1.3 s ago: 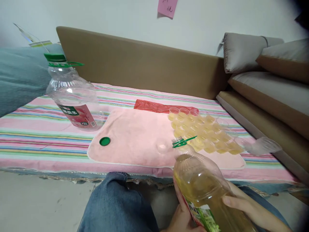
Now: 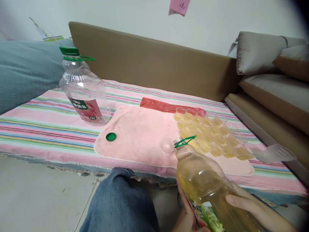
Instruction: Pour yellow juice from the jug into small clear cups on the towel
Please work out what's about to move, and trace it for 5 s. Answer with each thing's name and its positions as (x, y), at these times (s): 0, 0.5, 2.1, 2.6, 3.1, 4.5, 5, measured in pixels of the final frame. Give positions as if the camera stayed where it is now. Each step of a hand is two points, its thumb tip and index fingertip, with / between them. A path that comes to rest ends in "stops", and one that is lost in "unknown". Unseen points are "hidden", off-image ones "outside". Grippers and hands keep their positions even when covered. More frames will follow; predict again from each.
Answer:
left hand: outside/(187, 179) outside/(191, 177) outside/(197, 176) outside/(195, 174) outside/(194, 174) outside/(189, 176) outside/(181, 170)

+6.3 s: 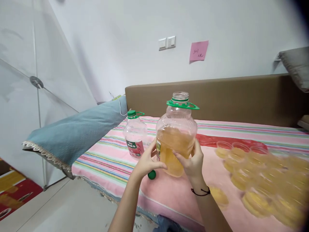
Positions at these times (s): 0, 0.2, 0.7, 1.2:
clear plastic jug of yellow juice: (176, 137) (169, 141) (164, 145) (163, 142)
left hand: (169, 165)/(163, 137) (170, 160)/(160, 139) (167, 157)/(155, 142) (167, 157)/(156, 142)
right hand: (173, 151)/(186, 136) (167, 151)/(178, 137) (165, 151)/(170, 139) (193, 200)/(189, 190)

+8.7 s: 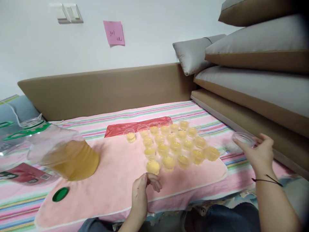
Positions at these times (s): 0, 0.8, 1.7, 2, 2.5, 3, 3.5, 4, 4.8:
small clear plastic cup: (240, 142) (244, 142) (170, 170) (121, 188) (119, 190) (123, 181) (128, 179) stops
left hand: (147, 173)/(159, 182) (152, 179)/(162, 180) (153, 209)/(146, 178) (130, 216)/(113, 173) (119, 200)/(110, 177) (125, 182)/(114, 170) (129, 185)/(119, 169) stops

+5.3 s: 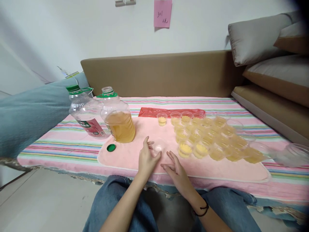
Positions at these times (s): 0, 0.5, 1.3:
right hand: (164, 164)/(167, 151) (164, 167)/(166, 155) (165, 171)/(164, 170)

